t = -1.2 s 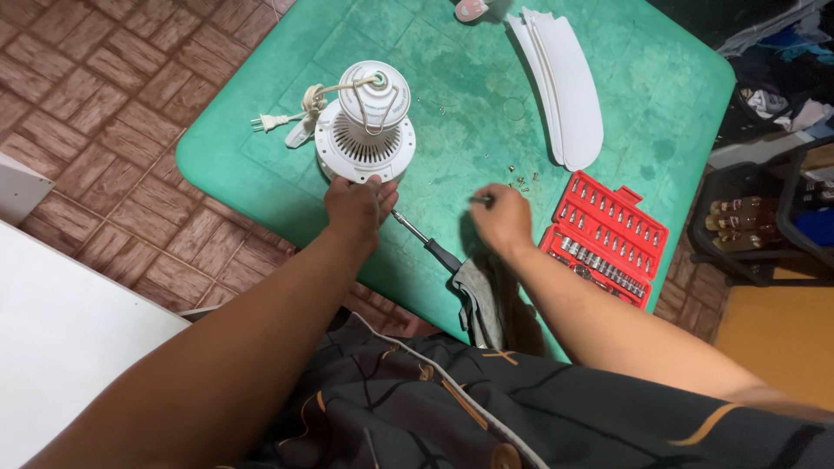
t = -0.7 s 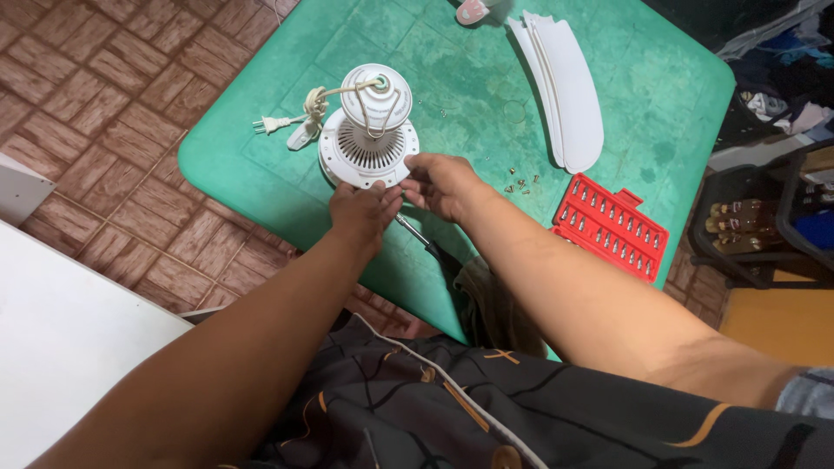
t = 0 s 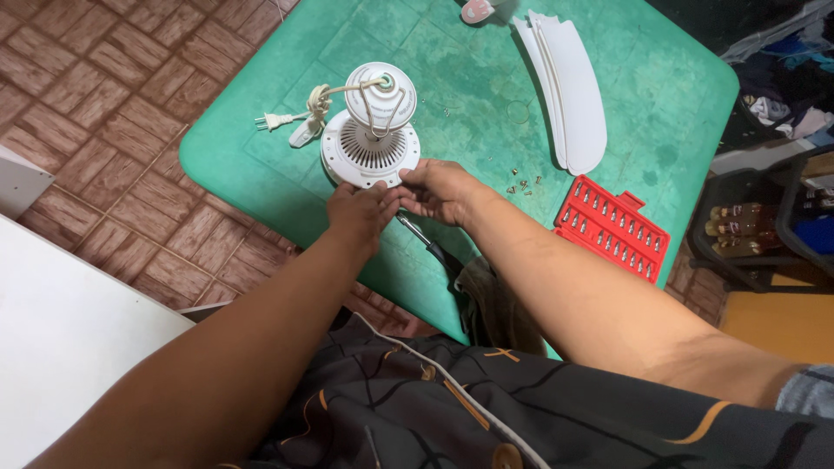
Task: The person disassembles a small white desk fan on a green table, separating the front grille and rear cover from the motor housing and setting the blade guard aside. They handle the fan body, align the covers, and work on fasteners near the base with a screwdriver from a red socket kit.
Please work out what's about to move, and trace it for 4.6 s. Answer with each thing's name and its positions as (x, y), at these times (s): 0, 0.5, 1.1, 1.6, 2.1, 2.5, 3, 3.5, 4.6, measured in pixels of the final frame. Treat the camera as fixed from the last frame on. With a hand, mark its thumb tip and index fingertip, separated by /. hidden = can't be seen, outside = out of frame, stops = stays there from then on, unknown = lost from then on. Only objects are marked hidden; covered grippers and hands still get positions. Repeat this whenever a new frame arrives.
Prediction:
white fan motor housing with cord: (371, 133) (367, 122) (362, 128) (371, 136) (377, 138) (375, 142) (371, 134) (367, 146) (383, 146)
small metal screwdriver bit: hidden (425, 156) (411, 179) (399, 199) hidden hidden hidden hidden (409, 234)
left hand: (383, 184)/(380, 177) (372, 171)/(376, 169) (376, 176)/(372, 172) (396, 186)/(397, 184) (353, 177)/(353, 170) (335, 166)/(339, 150) (331, 156)/(335, 142) (329, 162)/(323, 153) (386, 207)/(352, 143)
right hand: (404, 170)/(404, 173) (423, 143)/(415, 152) (405, 164)/(385, 161) (419, 155)/(421, 168) (418, 159)/(420, 170) (418, 153)/(422, 165) (447, 172)/(434, 168) (418, 190)/(416, 197) (422, 236)/(422, 232)

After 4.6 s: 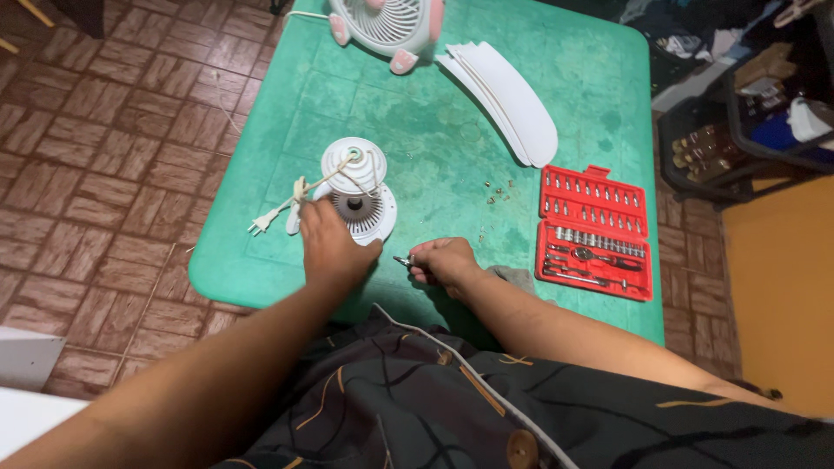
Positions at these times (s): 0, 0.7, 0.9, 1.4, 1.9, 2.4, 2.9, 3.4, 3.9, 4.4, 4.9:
white fan motor housing with cord: (356, 195) (365, 184) (367, 187) (362, 177) (368, 182) (363, 189) (360, 187) (354, 186) (348, 195) (365, 187) (364, 183)
small metal screwdriver bit: (403, 261) (387, 244) (388, 243) (399, 226) hidden hidden hidden hidden hidden hidden hidden
left hand: (375, 243)/(330, 202) (377, 242)/(353, 174) (381, 242)/(360, 169) (376, 228)/(354, 165) (382, 236)/(365, 168) (383, 239)/(353, 173) (381, 240)/(324, 155) (375, 232)/(320, 163) (371, 220)/(345, 188) (379, 208)/(361, 180) (384, 198)/(364, 178)
right hand: (414, 258)/(413, 254) (394, 245)/(393, 240) (393, 241)/(395, 239) (401, 219)/(400, 220) (404, 219)/(404, 219) (412, 209)/(402, 207) (406, 192)/(402, 187) (405, 204)/(406, 201) (397, 226)/(397, 222) (409, 217)/(408, 214) (408, 229)/(409, 226)

